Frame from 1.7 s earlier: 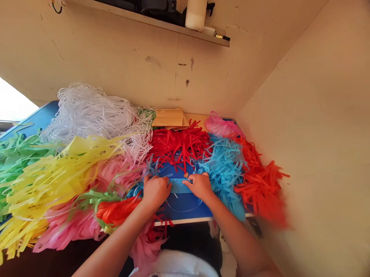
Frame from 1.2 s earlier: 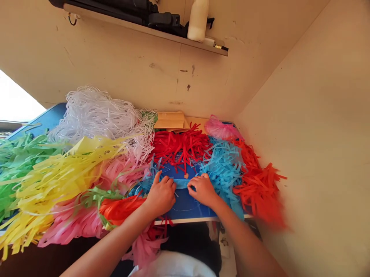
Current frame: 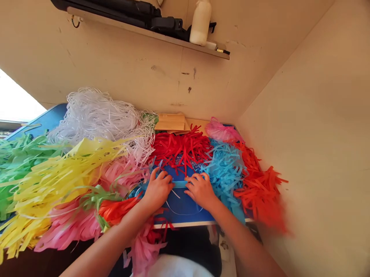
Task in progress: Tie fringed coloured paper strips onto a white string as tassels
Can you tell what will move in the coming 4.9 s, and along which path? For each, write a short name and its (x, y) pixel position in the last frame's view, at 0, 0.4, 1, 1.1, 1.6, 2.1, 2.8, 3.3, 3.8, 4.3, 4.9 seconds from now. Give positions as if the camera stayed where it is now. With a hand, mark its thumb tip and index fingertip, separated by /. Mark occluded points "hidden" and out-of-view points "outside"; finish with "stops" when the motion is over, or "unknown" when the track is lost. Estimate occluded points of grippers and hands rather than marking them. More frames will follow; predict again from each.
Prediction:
blue fringed paper strip: (179, 185) (178, 185) (178, 184) (179, 184) (179, 185) (181, 184) (179, 185) (180, 186) (181, 190) (181, 240) (161, 233)
left hand: (172, 185)/(175, 187) (173, 185)/(175, 187) (170, 185)/(171, 187) (171, 185)/(170, 187) (170, 185)/(170, 186) (175, 184)/(178, 186) (171, 186)/(169, 188) (173, 189)/(177, 188) (174, 186)/(179, 185) (172, 211)/(177, 210) (165, 208)/(166, 209)
right hand: (185, 187)/(185, 184) (184, 185)/(183, 185) (189, 182)/(191, 184) (189, 182)/(190, 184) (188, 182)/(188, 181) (185, 183)/(184, 182) (187, 182)/(189, 184) (186, 184)/(184, 185) (185, 186)/(184, 188) (179, 211)/(179, 216) (194, 166)/(192, 168)

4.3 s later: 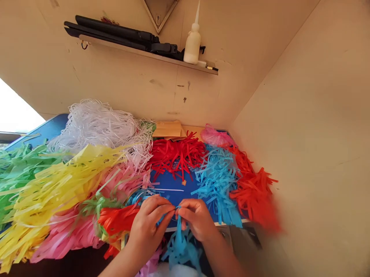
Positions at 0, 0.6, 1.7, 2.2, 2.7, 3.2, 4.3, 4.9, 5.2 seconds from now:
blue fringed paper strip: (180, 237) (161, 231) (163, 237) (162, 242) (163, 238) (159, 237) (158, 239) (158, 244) (159, 241)
white string: (182, 218) (182, 218) hidden hidden hidden (184, 220) (171, 210) (173, 214) (176, 209)
left hand: (172, 210)/(176, 210) (165, 208)/(165, 209) (172, 213)/(175, 214) (175, 219)/(175, 217) (170, 219)/(174, 220) (167, 216)/(165, 217) (168, 209)/(164, 208) (169, 214)/(168, 213) (160, 212)/(160, 210)
right hand: (177, 210)/(178, 216) (192, 171)/(190, 173) (176, 213)/(177, 209) (175, 220)/(178, 217) (178, 216)/(176, 217) (194, 212)/(190, 208) (171, 211)/(173, 221) (171, 214)/(171, 217) (197, 198)/(194, 206)

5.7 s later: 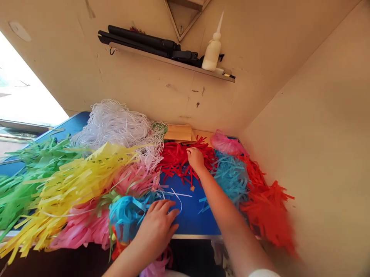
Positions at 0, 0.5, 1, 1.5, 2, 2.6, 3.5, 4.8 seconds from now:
red fringed paper strip: hidden (186, 155) (185, 156) (193, 145) (187, 179) (188, 184) (181, 190) (188, 210)
left hand: (174, 223)/(180, 214) (170, 223)/(175, 215) (177, 223)/(182, 216) (179, 197)/(182, 192) (177, 192)/(183, 187) (178, 197)/(179, 200) (176, 197)/(188, 183) (173, 213)/(179, 210)
right hand: (188, 154)/(186, 153) (189, 146)/(192, 145) (189, 150)/(192, 152) (200, 129)/(199, 137) (188, 195)/(193, 184) (196, 201)/(195, 191) (196, 196)/(188, 188) (198, 215)/(196, 216)

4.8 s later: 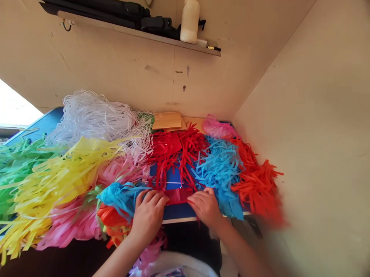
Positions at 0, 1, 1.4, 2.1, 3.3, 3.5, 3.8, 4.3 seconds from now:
red fringed paper strip: (177, 196) (183, 195) (184, 194) (184, 190) (187, 188) (185, 187) (184, 187) (182, 190)
left hand: (162, 201)/(169, 198) (176, 188)/(172, 192) (177, 187)/(173, 189) (176, 191)/(178, 193) (179, 190)/(181, 188) (180, 190)/(181, 188) (178, 187)/(180, 188) (172, 191)/(174, 194)
right hand: (189, 200)/(187, 201) (193, 188)/(196, 196) (194, 188)/(195, 191) (192, 194)/(193, 195) (193, 187)/(194, 189) (192, 189)/(191, 192) (188, 187)/(189, 187) (192, 189)/(194, 191)

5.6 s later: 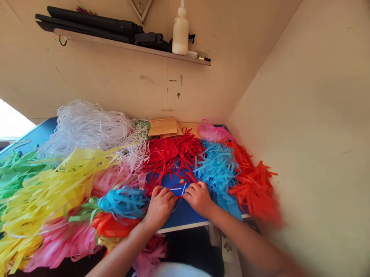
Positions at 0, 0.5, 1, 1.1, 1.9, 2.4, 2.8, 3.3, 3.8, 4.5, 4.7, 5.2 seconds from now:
red fringed paper strip: (180, 197) (180, 197) (182, 196) (181, 195) (168, 246) (148, 252) (151, 250) (157, 248) (153, 254) (152, 257) stops
left hand: (175, 198)/(177, 200) (171, 196)/(171, 199) (177, 198)/(181, 198) (175, 196)/(180, 195) (166, 219)/(170, 220) (151, 207)/(152, 214) (157, 205)/(158, 212) (166, 208)/(167, 212) (164, 215)/(167, 216) (167, 218)/(169, 222) (166, 219)/(169, 221) (164, 220)/(165, 221)
right hand: (184, 195)/(184, 197) (189, 193)/(191, 195) (186, 194)/(186, 199) (185, 195)/(187, 199) (170, 217)/(171, 216) (173, 169)/(171, 168) (184, 170)/(180, 168) (196, 179)/(195, 176) (170, 213)/(173, 209) (172, 216)/(170, 216) (172, 219)/(169, 214) (171, 218)/(171, 209)

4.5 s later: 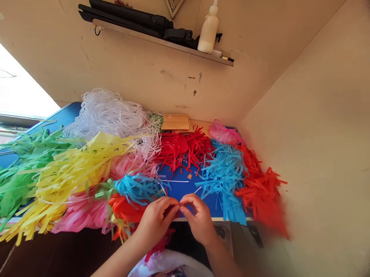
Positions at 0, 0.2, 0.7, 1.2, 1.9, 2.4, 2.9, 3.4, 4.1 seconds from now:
red fringed paper strip: (163, 239) (164, 237) (163, 239) (166, 240) (166, 237) (161, 235) (158, 227) (156, 230) (158, 241)
white string: (197, 191) (197, 191) (197, 191) (197, 191) (197, 191) (182, 198) (174, 195) (165, 203) (166, 206)
left hand: (178, 206)/(179, 210) (176, 206)/(179, 209) (175, 208)/(176, 209) (176, 209)/(181, 207) (177, 211)/(178, 212) (173, 205)/(167, 209) (161, 200)/(161, 194) (162, 201)/(161, 201) (161, 211)/(161, 213)
right hand: (181, 205)/(180, 205) (181, 208)/(179, 203) (181, 207)/(180, 199) (184, 206)/(182, 208) (182, 210)/(179, 213) (192, 195)/(189, 197) (170, 200)/(170, 207) (167, 208)/(165, 222) (183, 198)/(181, 208)

